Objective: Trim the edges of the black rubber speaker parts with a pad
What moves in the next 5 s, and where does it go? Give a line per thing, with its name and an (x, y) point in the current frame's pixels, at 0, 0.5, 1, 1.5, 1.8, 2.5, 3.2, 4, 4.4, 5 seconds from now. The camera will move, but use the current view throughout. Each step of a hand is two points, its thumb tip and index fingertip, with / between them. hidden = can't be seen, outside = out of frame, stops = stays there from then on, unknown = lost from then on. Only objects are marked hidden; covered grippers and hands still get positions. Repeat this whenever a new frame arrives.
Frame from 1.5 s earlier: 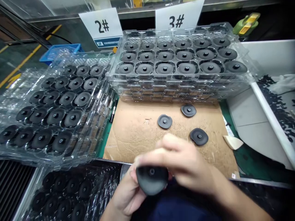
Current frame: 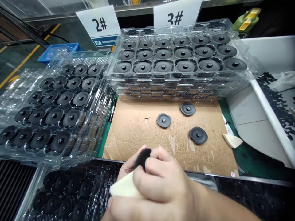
black rubber speaker part: (139, 157) (134, 150) (126, 161) (137, 156) (137, 149) (135, 154) (137, 164) (128, 172) (124, 175) outside
cream fan-shaped pad: (125, 187) (155, 144) (123, 149) (153, 137) (157, 156) (127, 165) (158, 151) (144, 153) (149, 141) (149, 142)
right hand: (137, 184)/(122, 182) (157, 146)/(150, 139) (133, 162)/(120, 146) (161, 139)/(149, 133) (162, 154)/(155, 149) (139, 172)/(124, 160) (162, 150)/(154, 144) (146, 168)/(128, 166) (151, 137)/(144, 134) (158, 164)/(151, 155)

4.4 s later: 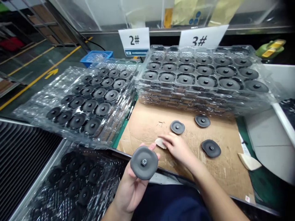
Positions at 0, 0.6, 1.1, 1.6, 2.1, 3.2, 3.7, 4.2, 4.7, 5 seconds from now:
black rubber speaker part: (144, 163) outside outside (88, 219) (61, 215) hidden hidden hidden hidden hidden
cream fan-shaped pad: (161, 143) (160, 144) (160, 144) (160, 144) (161, 146) (154, 140) (162, 141) stops
black rubber speaker part: hidden hidden hidden hidden hidden outside outside outside (165, 115) (168, 118)
left hand: (132, 168)/(142, 147) outside/(109, 190) outside/(107, 218) (85, 211)/(93, 206) (51, 216)/(47, 212) (136, 121)/(135, 112) (150, 101)/(151, 97) (156, 99)/(159, 99) (162, 103)/(177, 108) (167, 106)/(178, 109)
right hand: (165, 139)/(158, 135) (171, 163)/(164, 154) outside/(146, 220) (155, 173)/(156, 156) (157, 155)/(161, 140) (154, 145)/(154, 133) (267, 101)/(255, 87) outside (163, 129)/(169, 106) (163, 123)/(172, 111)

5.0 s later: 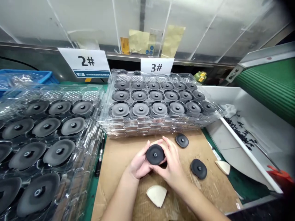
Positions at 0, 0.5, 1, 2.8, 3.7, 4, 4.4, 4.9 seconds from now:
cream fan-shaped pad: (157, 195) (157, 195) (156, 188) hidden (172, 211) (189, 211) hidden outside
black rubber speaker part: (155, 155) (170, 172) (148, 210) hidden outside outside outside outside
left hand: (150, 142)/(163, 141) (163, 167)/(172, 149) outside/(138, 196) outside outside/(149, 205) outside/(159, 206) outside/(165, 217) outside/(163, 220)
right hand: (153, 165)/(157, 146) (182, 192)/(184, 157) (160, 193)/(153, 184) outside (172, 207)/(163, 201) outside/(179, 202) outside outside

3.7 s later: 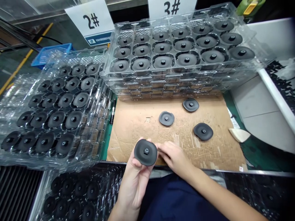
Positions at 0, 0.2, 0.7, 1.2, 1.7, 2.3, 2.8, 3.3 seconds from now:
cream fan-shaped pad: (159, 149) (159, 136) (141, 178) (166, 155) (158, 162) (156, 143) (168, 131) (142, 172)
black rubber speaker part: (146, 152) (152, 150) (145, 161) (144, 155) (140, 151) (137, 143) (145, 144) hidden
left hand: (135, 156)/(139, 140) (144, 155)/(144, 139) (142, 183)/(140, 139) (136, 168)/(135, 137) (138, 154)/(130, 137) (131, 147)/(129, 135) (138, 152)/(137, 133) unknown
right hand: (161, 148)/(154, 144) (164, 148)/(155, 134) (152, 178)/(136, 167) (174, 170)/(161, 157) (167, 166)/(153, 157) (163, 148)/(152, 140) (167, 141)/(159, 129) (161, 178)/(140, 166)

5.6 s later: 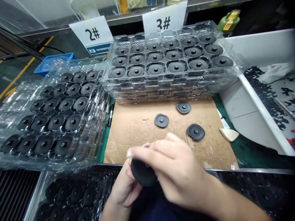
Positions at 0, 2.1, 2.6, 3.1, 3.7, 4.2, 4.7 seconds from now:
cream fan-shaped pad: (131, 153) (156, 153) (148, 152) (131, 161) (165, 140) (125, 150) (149, 134)
black rubber speaker part: (145, 169) (146, 169) (149, 168) (150, 174) (147, 163) (137, 149) (142, 163)
left hand: (140, 157)/(149, 152) (139, 172)/(148, 150) (150, 160)/(157, 153) (144, 165)/(152, 156) (131, 167)/(146, 146) (133, 159)/(136, 140) (124, 169)/(144, 143)
right hand: (151, 174)/(132, 161) (165, 154)/(156, 149) (157, 157)/(142, 153) (153, 164)/(134, 163) (168, 143)/(160, 134) (143, 163)/(130, 151) (157, 136)/(145, 133)

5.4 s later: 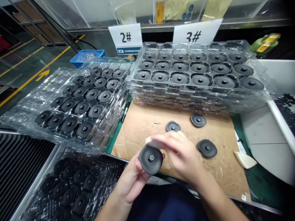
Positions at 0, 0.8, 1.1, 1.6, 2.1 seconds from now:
black rubber speaker part: (151, 159) (160, 173) (176, 168) (190, 177) (198, 177)
left hand: (136, 163)/(149, 148) (165, 190)/(147, 148) (178, 185)/(163, 139) (210, 215)/(180, 140) (214, 214)/(188, 141)
right hand: (166, 147)/(152, 141) (178, 161)/(170, 156) (188, 166)/(182, 156) (204, 191)/(198, 181) (210, 188)/(209, 181)

